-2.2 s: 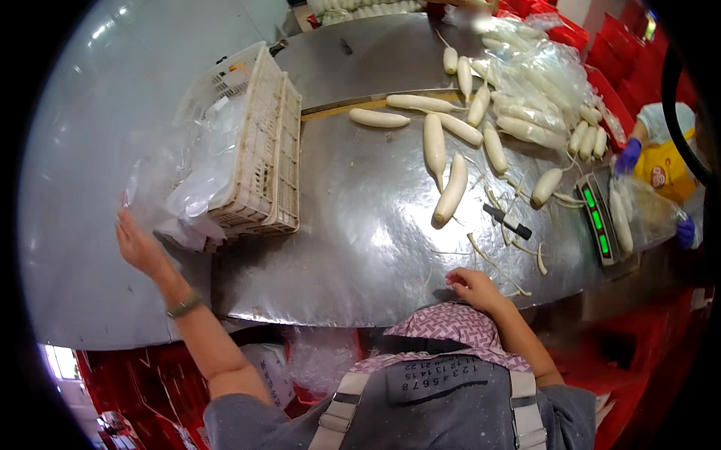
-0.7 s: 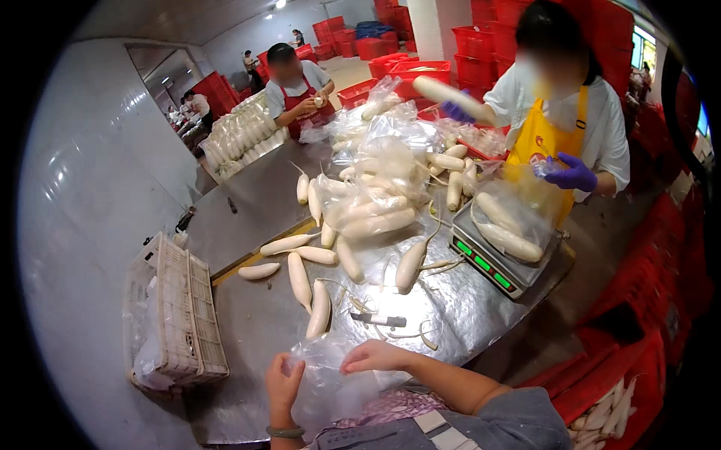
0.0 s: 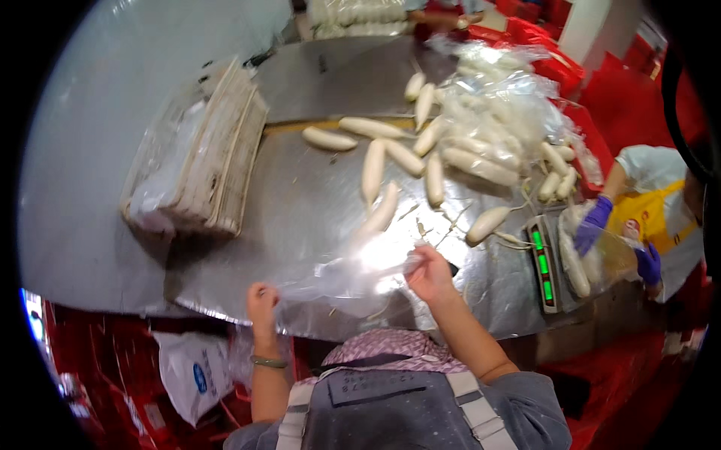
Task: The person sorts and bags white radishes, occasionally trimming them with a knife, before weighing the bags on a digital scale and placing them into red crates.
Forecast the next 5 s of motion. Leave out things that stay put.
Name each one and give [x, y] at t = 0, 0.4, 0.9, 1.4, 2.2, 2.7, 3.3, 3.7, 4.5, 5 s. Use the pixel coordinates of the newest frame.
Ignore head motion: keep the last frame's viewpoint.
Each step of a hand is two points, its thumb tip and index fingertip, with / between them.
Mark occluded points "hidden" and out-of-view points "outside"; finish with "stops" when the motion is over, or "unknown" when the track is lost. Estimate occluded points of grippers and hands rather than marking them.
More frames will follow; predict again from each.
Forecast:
clear plastic bag: [338, 283] [340, 275] [325, 276] [322, 281] [329, 300] [322, 291] [301, 286] [309, 296] [315, 292] [352, 310]
smooth white radish: [329, 138] [329, 138] [323, 137] [333, 156] [395, 260] [566, 371] hidden hidden hidden hidden
tapered white radish: [402, 156] [402, 156] [402, 156] [402, 156] [402, 156] [402, 156] [402, 156] [402, 156] [410, 172] [408, 253]
left hand: [270, 290]/[267, 286] [315, 279]/[299, 246] [288, 272]/[288, 268] [287, 270]/[283, 258] [306, 287]/[320, 263] [316, 259]/[321, 231] [278, 249]/[279, 240] [279, 289]/[275, 289] [292, 295]/[298, 281] [370, 282]/[376, 258]
right hand: [416, 246]/[421, 247] [354, 246]/[362, 245] [338, 165]/[340, 149] [346, 158]/[340, 168] [435, 302]/[408, 265] [541, 390]/[546, 376] [567, 425]/[580, 425] [465, 263]/[460, 243] [421, 186]/[405, 181] [439, 272]/[411, 252]

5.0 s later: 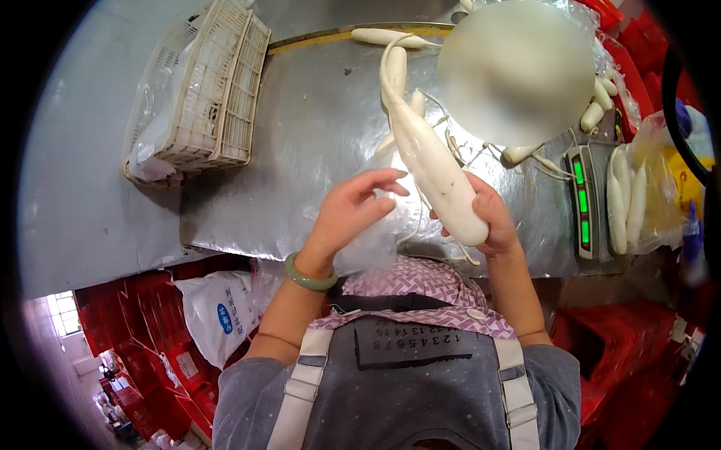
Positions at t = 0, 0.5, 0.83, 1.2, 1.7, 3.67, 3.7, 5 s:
clear plastic bag: [370, 242] [353, 240] [390, 248] [353, 211] [341, 211] [383, 270] [385, 271] [379, 238]
tapered white radish: [437, 171] [425, 226] [455, 248] [590, 339] hidden hidden hidden hidden
straight white radish: [464, 90] [464, 90] [464, 90] [464, 90] [464, 90] [405, 233] [405, 241] [459, 223]
left hand: [390, 208]/[398, 177] [439, 246]/[419, 186] [413, 222]/[419, 202] [372, 235]/[397, 207] [366, 214]/[391, 189] [408, 274]/[415, 204] [408, 282]/[416, 211] [375, 268]/[371, 214]
right hand: [476, 198]/[441, 171] [463, 243]/[436, 216] [484, 265]/[461, 232] [569, 361]/[572, 340] [573, 383]/[574, 380] [443, 264]/[474, 207] [449, 274]/[478, 207] [460, 267]/[451, 239]

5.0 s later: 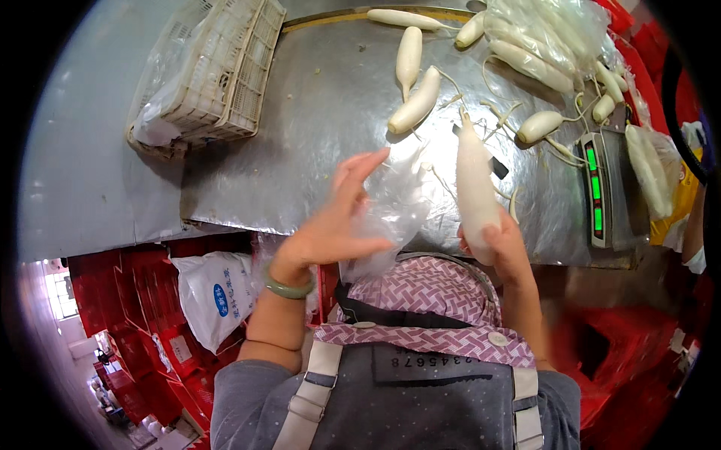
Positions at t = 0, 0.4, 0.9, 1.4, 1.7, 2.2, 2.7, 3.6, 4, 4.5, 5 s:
clear plastic bag: [389, 214] [335, 202] [341, 212] [369, 193] [390, 186] [412, 160] stops
straight white radish: [477, 191] [547, 193] [356, 183] [396, 197] [425, 184] stops
left hand: [389, 226]/[388, 165] [312, 123]/[316, 111] [317, 147]/[321, 140] [334, 162]/[336, 165] [336, 126]/[338, 124] [407, 47]/[399, 23] [643, 162]/[648, 148] [635, 151]/[638, 134] [640, 148]/[638, 137] [652, 179]/[652, 159] [655, 259]/[659, 243]
right hand: [481, 231]/[469, 206] [521, 259]/[501, 163] [368, 202]/[368, 174] [429, 201]/[431, 184] [466, 206]/[467, 196] [595, 273]/[594, 265] [601, 326]/[602, 321] [649, 315]/[647, 312] [662, 270]/[659, 268] [655, 276]/[651, 274] [641, 278]/[637, 278]

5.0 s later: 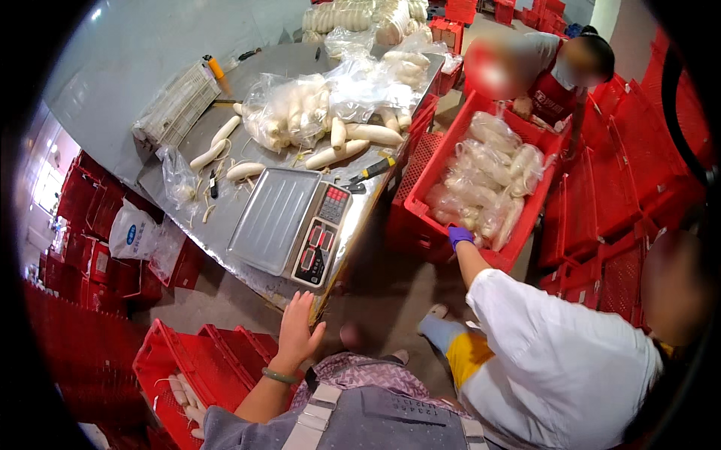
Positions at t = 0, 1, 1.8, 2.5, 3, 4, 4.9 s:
plump long-rooted white radish: [244, 171] [244, 171] [244, 171] [244, 171] [244, 171] [216, 171] [153, 178]
left hand: [322, 325]/[310, 296] [247, 312]/[240, 287] [189, 242]/[187, 228] [178, 196]/[176, 182] [182, 178]/[185, 163] [176, 191]/[185, 191] [151, 168]/[167, 174]
right hand: [435, 395]/[431, 394] [365, 341]/[367, 333] [210, 256]/[214, 249] [216, 230]/[221, 222] [204, 226]/[212, 220] [220, 175]/[216, 161] [224, 202]/[232, 187]

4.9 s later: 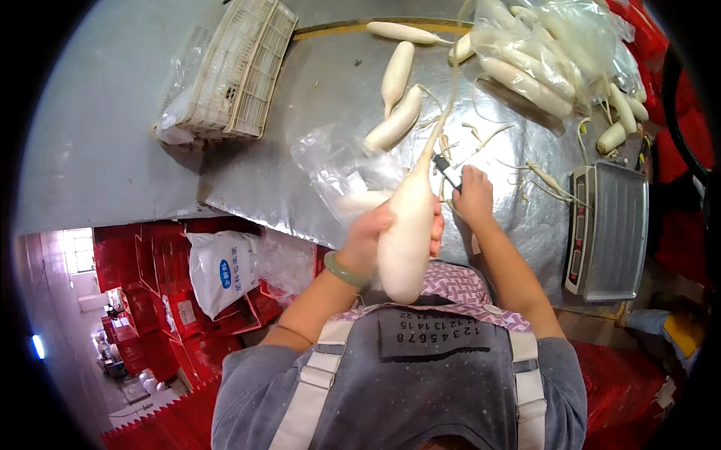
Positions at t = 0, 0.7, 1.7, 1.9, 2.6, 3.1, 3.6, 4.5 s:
clear plastic bag: [344, 174] [344, 174] [344, 174] [344, 174] [344, 174] [350, 196] [320, 202] [352, 185]
plump long-rooted white radish: [407, 236] [437, 204] [441, 246] [443, 250] [440, 266] [381, 162] [365, 182] [360, 175]
left hand: [387, 211]/[437, 205] [422, 194]/[422, 152] [415, 165]/[432, 173] [419, 180]/[437, 184] [418, 213]/[408, 189] [305, 160]/[303, 146] [278, 170]/[298, 167] [307, 199]/[322, 186]
right hand: [457, 192]/[469, 166] [419, 260]/[437, 212] [475, 259]/[432, 250] [470, 263]/[429, 257] [429, 289]/[426, 249] [342, 195]/[357, 146] [358, 199]/[361, 172] [399, 128]/[430, 135]

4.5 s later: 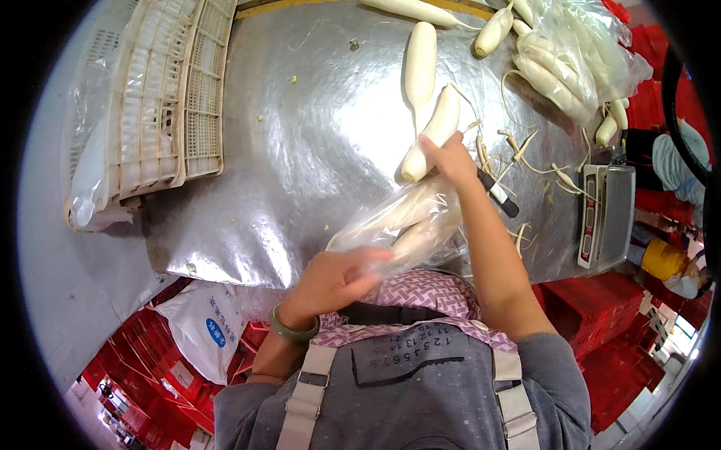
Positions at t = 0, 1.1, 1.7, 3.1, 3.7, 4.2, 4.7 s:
clear plastic bag: [397, 228] [357, 222] stops
straight white radish: [417, 241] [442, 247] stops
plump long-rooted white radish: [400, 211] [428, 211] stops
curved white radish: [434, 135] [431, 276] [519, 312] [522, 320] [525, 328] [498, 280] [527, 274]
black utility knife: [497, 192] [495, 187] [560, 276] [533, 232] [523, 217] stops
left hand: [374, 279]/[383, 253] [422, 260]/[455, 271] [536, 317]/[530, 297] [539, 333]/[525, 308] [546, 329]/[531, 323] [514, 284]/[526, 273] [542, 281]/[548, 250]
right hand: [425, 139]/[450, 140] [494, 207]/[498, 196] [551, 282]/[561, 271] [530, 254]/[538, 230] [577, 291]/[562, 296] [523, 290]/[504, 258] [508, 320]/[521, 275]

